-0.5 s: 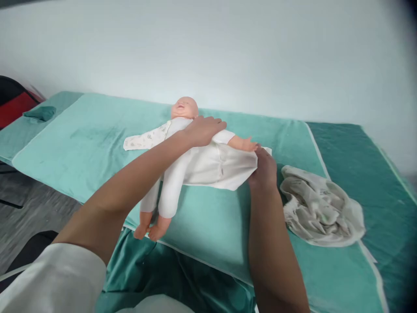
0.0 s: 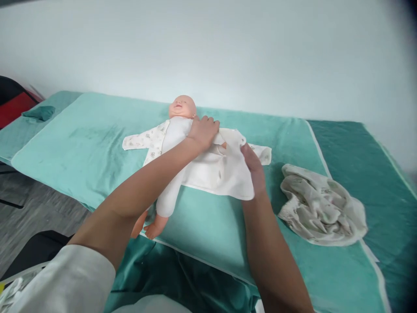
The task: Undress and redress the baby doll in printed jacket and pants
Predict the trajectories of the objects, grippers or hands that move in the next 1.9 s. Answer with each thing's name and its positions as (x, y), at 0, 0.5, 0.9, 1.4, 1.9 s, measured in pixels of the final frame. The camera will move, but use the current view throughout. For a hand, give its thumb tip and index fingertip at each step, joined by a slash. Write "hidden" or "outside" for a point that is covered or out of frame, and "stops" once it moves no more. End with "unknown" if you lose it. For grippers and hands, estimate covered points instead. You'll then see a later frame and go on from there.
printed baby jacket: (208, 165) (191, 147) (182, 148) (180, 149) (189, 146)
baby doll: (175, 146) (177, 158) stops
left hand: (207, 136)/(215, 128) (188, 116)/(188, 117) (152, 148)/(153, 148) (140, 165)/(144, 175) (158, 147)/(162, 140)
right hand: (241, 146)/(231, 141) (201, 178)/(197, 156) (186, 175)/(183, 169) (173, 186)/(168, 184) (197, 153)/(203, 152)

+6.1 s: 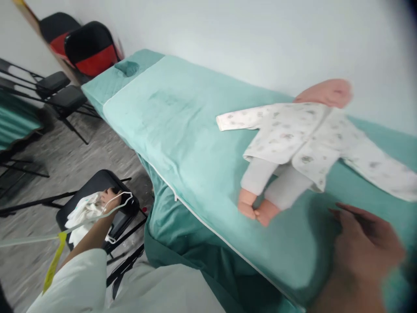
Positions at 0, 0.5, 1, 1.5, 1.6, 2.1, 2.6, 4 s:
printed baby pants: hidden outside (407, 244) (282, 218) (266, 209) (267, 213) (293, 182) (288, 184)
left hand: (122, 191)/(116, 187) (198, 195)/(206, 190) (257, 217)/(269, 190) (269, 222)/(262, 183) (264, 210)/(255, 175) (270, 174)/(256, 168) (323, 168)/(320, 136) (300, 169)/(284, 148)
right hand: (338, 209)/(341, 204) outside outside (329, 220)/(314, 212) (302, 208)/(295, 211) (286, 211)/(287, 190) (340, 124)/(364, 116) unknown

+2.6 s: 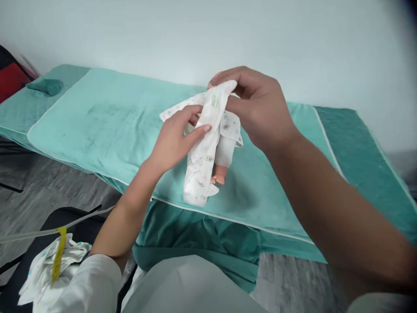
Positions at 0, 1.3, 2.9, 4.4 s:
printed baby pants: (206, 143) (203, 145) (225, 180) (227, 196)
left hand: (213, 128)/(208, 110) (200, 133)/(196, 124) (221, 165)/(221, 164) (238, 179)/(239, 177)

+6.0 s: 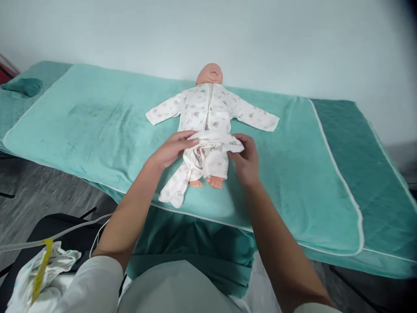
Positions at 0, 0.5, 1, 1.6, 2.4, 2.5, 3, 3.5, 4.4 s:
printed baby pants: (204, 157) (198, 166) (192, 170) (194, 166) (192, 165) (195, 161) (191, 167) (198, 162) (201, 185)
baby doll: (207, 121) (207, 121) (207, 121) (207, 121) (207, 121) (207, 121) (207, 121) (207, 121) (202, 128)
left hand: (202, 140)/(205, 139) (206, 153)/(213, 151) (208, 138)/(205, 135) (207, 133)/(199, 144) (200, 129)/(199, 139) (204, 138)/(201, 143) (191, 140)/(188, 141) (202, 158)/(198, 150) (190, 185)/(190, 186)
right hand: (225, 147)/(229, 139) (206, 146)/(219, 150) (194, 158)/(202, 160) (203, 158)/(202, 152) (194, 154)/(197, 152) (200, 147)/(203, 147) (191, 156)/(192, 152) (199, 145)/(201, 144) (197, 166)/(197, 169)

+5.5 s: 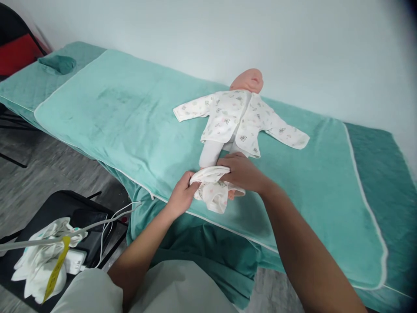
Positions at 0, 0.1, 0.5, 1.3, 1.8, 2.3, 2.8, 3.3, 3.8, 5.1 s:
printed baby jacket: (235, 120) (235, 120) (235, 120) (235, 120) (235, 120) (235, 120) (235, 120) (244, 113) stops
printed baby pants: (214, 187) (214, 185) (215, 175) (215, 157) (215, 157) (216, 157) (218, 159) (222, 163) (222, 163) (220, 168)
left hand: (199, 180)/(198, 183) (201, 176)/(199, 179) (202, 160)/(202, 159) (214, 123)/(206, 135) (213, 124)/(206, 134) (205, 153)/(197, 162) (202, 146)/(195, 155) (221, 138)/(221, 131) (213, 121)/(211, 124) (206, 154)/(202, 155)
right hand: (220, 175)/(221, 175) (218, 175)/(221, 175) (220, 170)/(219, 170) (221, 153)/(220, 152) (225, 151)/(222, 151) (225, 151)/(223, 150) (221, 153)/(227, 155) (241, 145)/(246, 141) (270, 134)/(271, 139) (243, 172)/(247, 170)

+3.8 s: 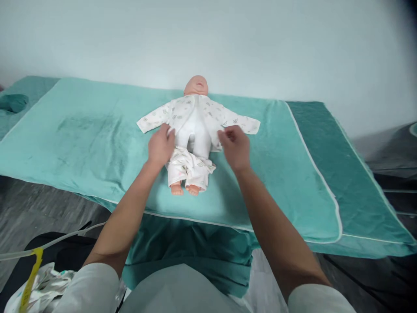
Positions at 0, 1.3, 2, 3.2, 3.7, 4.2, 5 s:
printed baby pants: (190, 168) (188, 172) (190, 168) (189, 162) (187, 158) (189, 156) (192, 158)
left hand: (170, 132)/(170, 134) (170, 164)/(169, 165) (172, 163)/(170, 162) (176, 159)/(179, 151) (176, 150)/(179, 147) (175, 150)/(175, 147) (172, 133)/(172, 135)
right hand: (220, 133)/(223, 136) (206, 171)/(209, 169) (209, 150)/(213, 150) (204, 160)/(203, 157) (202, 157)/(198, 158) unknown

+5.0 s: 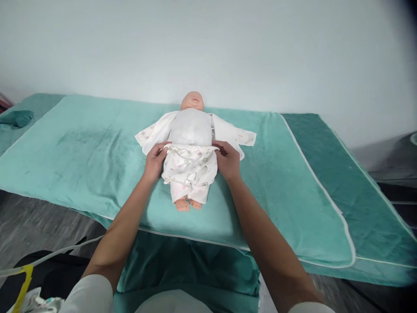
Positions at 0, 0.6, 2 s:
printed baby pants: (190, 171) (189, 168) (187, 163)
left hand: (168, 147)/(169, 149) (181, 143)/(177, 139) (173, 136)/(178, 139)
right hand: (216, 151)/(211, 144) (209, 143)/(209, 144) (206, 144)/(208, 144)

